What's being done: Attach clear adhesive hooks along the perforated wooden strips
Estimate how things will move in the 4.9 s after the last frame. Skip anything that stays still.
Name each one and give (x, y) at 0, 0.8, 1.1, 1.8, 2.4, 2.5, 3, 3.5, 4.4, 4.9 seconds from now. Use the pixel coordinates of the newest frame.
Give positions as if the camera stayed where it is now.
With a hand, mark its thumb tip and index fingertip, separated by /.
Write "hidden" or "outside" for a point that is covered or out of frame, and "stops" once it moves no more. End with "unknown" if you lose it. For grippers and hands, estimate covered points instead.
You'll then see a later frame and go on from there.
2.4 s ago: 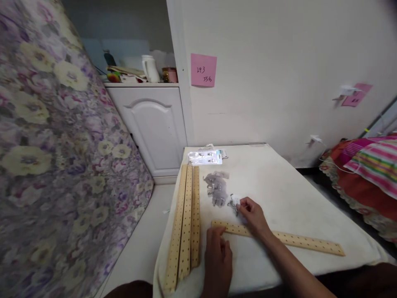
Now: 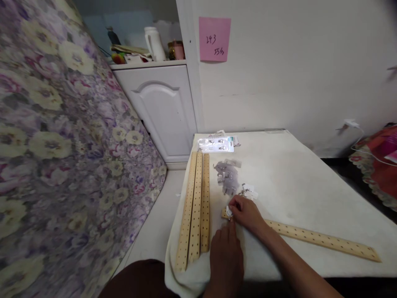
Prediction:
perforated wooden strip: (292, 232) (292, 232) (292, 232) (292, 232) (286, 238) (282, 239) (272, 247) (266, 242) stops
clear adhesive hook with white backing: (229, 212) (229, 212) (229, 211) (229, 211) (225, 200) stops
clear adhesive hook with white backing: hidden hidden hidden hidden hidden hidden hidden (252, 201) (243, 221) (239, 220)
left hand: (232, 241)/(233, 221) (235, 238)/(232, 219) (234, 239)/(233, 220) (235, 242)/(236, 224) (235, 242)/(236, 224) (235, 242)/(236, 224) (235, 242)/(237, 223) (235, 238)/(236, 221) (244, 237)/(244, 232) (240, 231)/(239, 233)
right hand: (233, 207)/(232, 209) (233, 207)/(232, 209) (233, 205)/(231, 208) (280, 234)/(275, 222) (281, 238)/(277, 231) (277, 239)/(274, 233) (271, 252)/(270, 244) (259, 209)/(255, 208) (243, 228)/(247, 234) (239, 230)/(239, 231)

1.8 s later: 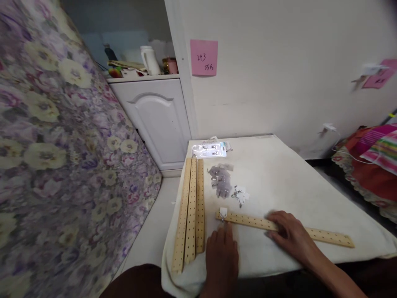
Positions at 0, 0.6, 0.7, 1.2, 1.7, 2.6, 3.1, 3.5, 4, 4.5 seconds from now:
perforated wooden strip: (280, 228) (275, 234) (272, 235) (263, 244) (257, 238) stops
clear adhesive hook with white backing: (223, 213) (220, 203) stops
clear adhesive hook with white backing: hidden hidden hidden hidden (244, 202) (235, 220) (232, 219) (232, 218) (231, 217) (233, 214)
left hand: (230, 243)/(230, 225) (230, 242)/(230, 225) (230, 242)/(230, 225) (230, 242)/(231, 224) (230, 238)/(230, 222) (237, 235)/(237, 231) (233, 230)/(232, 232) (229, 224)/(229, 228) (231, 223)/(230, 227) (231, 223)/(233, 224)
right hand: (270, 231)/(266, 220) (271, 235)/(267, 229) (268, 236)/(265, 230) (263, 248)/(262, 241) (250, 209)/(247, 208) (235, 226)/(239, 232) (231, 229)/(232, 230) (238, 218)/(234, 213) (233, 216)/(234, 214) (236, 213)/(234, 214)

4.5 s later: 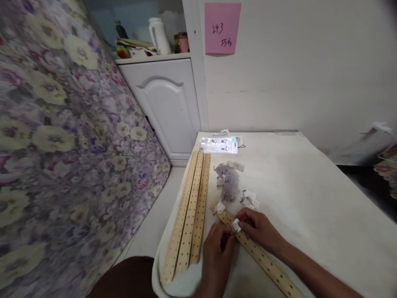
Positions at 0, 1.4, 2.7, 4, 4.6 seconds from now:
clear adhesive hook with white backing: hidden hidden hidden (260, 202) (264, 249)
left hand: (233, 236)/(234, 237) (234, 239)/(237, 236) (234, 239)/(235, 236) (231, 237)/(232, 236) (258, 272)/(258, 267)
right hand: (240, 224)/(237, 224) (242, 224)/(237, 219) (249, 221)/(243, 212) (266, 207)/(261, 200) (273, 254)/(263, 245)

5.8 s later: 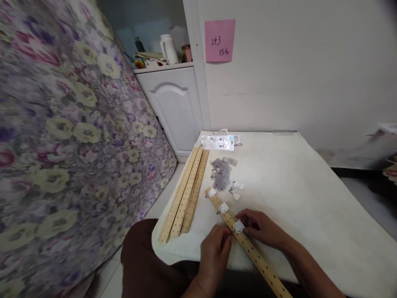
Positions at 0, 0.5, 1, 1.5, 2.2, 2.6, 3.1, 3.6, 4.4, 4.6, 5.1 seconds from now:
clear adhesive hook with white backing: (236, 195) (236, 195) (236, 195) (244, 196) (266, 252) (264, 254) (261, 252) (260, 250) stops
left hand: (229, 237)/(232, 241) (229, 236)/(231, 240) (223, 235)/(227, 235) (222, 234)/(226, 235) (249, 270)/(250, 272) (252, 269)/(253, 268) (251, 264)/(255, 269) (249, 263)/(253, 268) (248, 267)/(251, 271) (245, 264)/(246, 267) (236, 257)/(237, 262)
right hand: (245, 231)/(237, 221) (247, 229)/(238, 218) (239, 201)/(240, 194) (246, 200)/(246, 196) (273, 256)/(266, 250) (272, 258)/(263, 253) (269, 256)/(257, 246) (269, 257)/(257, 244) (272, 258)/(260, 242) (274, 248)/(264, 235) (248, 195)/(248, 188)

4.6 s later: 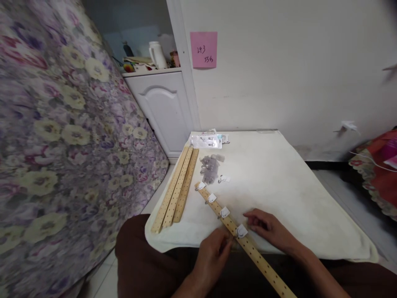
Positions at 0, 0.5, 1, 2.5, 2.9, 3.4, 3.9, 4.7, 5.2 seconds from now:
clear adhesive hook with white backing: hidden (230, 182) (228, 183) (260, 250) stops
clear adhesive hook with white backing: hidden hidden hidden (236, 186) (236, 186) (236, 186) (236, 186) (233, 187) (275, 218)
left hand: (228, 242)/(229, 245) (221, 237)/(222, 242) (220, 237)/(220, 243) (257, 269)/(259, 263) (257, 266)/(259, 262) (255, 261)/(259, 263) (253, 261)/(258, 262) (249, 268)/(253, 269) (258, 280)/(260, 277)
right hand: (252, 226)/(245, 217) (233, 186)/(233, 180) (230, 185)/(231, 183) (266, 253)/(259, 245) (268, 257)/(261, 250) (268, 259)/(262, 250) (271, 243)/(265, 234) (234, 190)/(235, 187) (275, 222)/(272, 212)

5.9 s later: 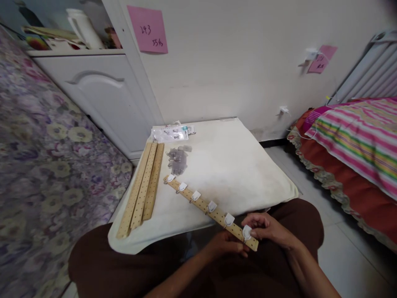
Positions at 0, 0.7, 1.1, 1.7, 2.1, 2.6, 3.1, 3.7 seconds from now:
clear adhesive hook with white backing: (247, 233) (248, 235) (248, 235) (248, 236) (249, 236) (248, 237) (248, 238) (248, 242)
left hand: (244, 250)/(249, 246) (242, 245)/(248, 243) (242, 245)/(249, 243) (242, 244)/(248, 242) (239, 240)/(245, 242) (238, 241)/(244, 242) (237, 241)/(243, 243) (237, 249)/(244, 249)
right hand: (252, 235)/(243, 226) (252, 237)/(244, 229) (252, 237)/(245, 230) (253, 236)/(244, 227) (256, 229)/(249, 225) (253, 242)/(253, 245) (251, 245)/(249, 248) (253, 248)/(249, 252)

